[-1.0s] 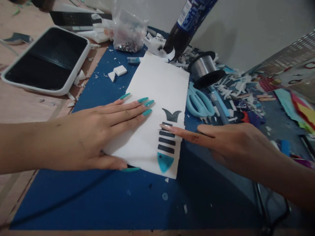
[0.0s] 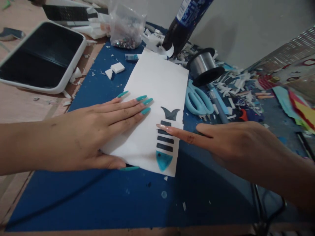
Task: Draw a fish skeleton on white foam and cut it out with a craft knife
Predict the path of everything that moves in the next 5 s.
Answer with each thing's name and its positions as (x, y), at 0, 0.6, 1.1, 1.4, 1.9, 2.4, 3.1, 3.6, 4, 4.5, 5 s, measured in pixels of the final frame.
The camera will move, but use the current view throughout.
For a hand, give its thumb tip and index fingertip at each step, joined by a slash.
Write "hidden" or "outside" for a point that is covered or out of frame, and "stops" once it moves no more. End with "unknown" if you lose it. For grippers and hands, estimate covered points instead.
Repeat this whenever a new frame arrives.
right hand: (211, 133)/(170, 126) (206, 132)/(169, 125) (208, 134)/(174, 127) (212, 134)/(176, 129) (222, 136)/(185, 130) (241, 139)/(210, 128) (213, 137)/(174, 128) (218, 138)/(177, 130) (221, 137)/(175, 127) (215, 136)/(169, 127) (211, 132)/(169, 125)

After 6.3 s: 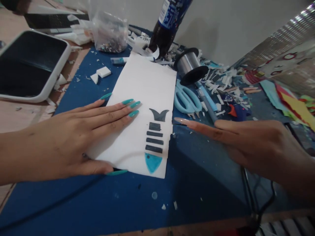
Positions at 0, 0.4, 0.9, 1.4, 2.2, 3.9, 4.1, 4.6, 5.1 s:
right hand: (224, 129)/(190, 122) (196, 126)/(167, 120) (196, 126)/(163, 120) (197, 126)/(161, 119) (193, 125)/(155, 119) unknown

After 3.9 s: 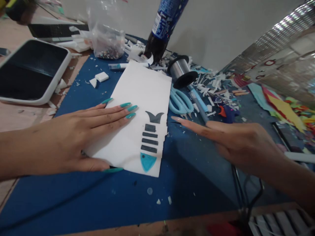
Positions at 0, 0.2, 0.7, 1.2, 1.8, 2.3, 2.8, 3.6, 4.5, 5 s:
thin black craft knife: hidden hidden hidden hidden hidden hidden hidden (183, 123) (169, 131) (167, 129)

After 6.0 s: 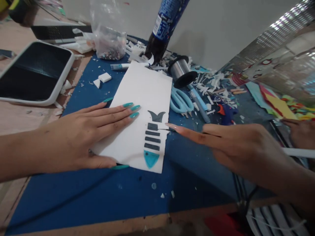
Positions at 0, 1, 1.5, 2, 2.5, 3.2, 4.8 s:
thin black craft knife: hidden (168, 134) (168, 133) (168, 133) (172, 129) (168, 136) (169, 134)

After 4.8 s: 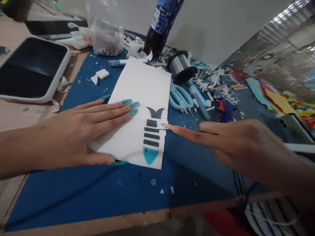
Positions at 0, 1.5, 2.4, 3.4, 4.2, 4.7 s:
thin black craft knife: (168, 130) hidden hidden (166, 141) (160, 142) (167, 142)

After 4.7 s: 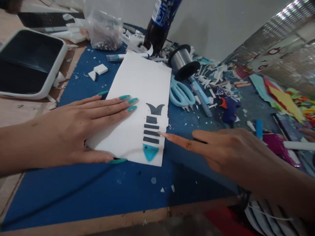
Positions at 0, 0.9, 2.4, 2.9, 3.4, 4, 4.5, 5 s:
thin black craft knife: (167, 140) (164, 132) hidden hidden hidden (161, 136) hidden hidden
left hand: (112, 154)/(131, 110) (112, 155)/(132, 110) (111, 156)/(132, 110) (112, 152)/(130, 111) (114, 147)/(130, 109) (114, 153)/(131, 107) (112, 151)/(129, 108) (110, 150)/(128, 108)
right hand: (205, 140)/(166, 135) (192, 130)/(157, 125) (187, 130)/(153, 125) (193, 130)/(157, 126) unknown

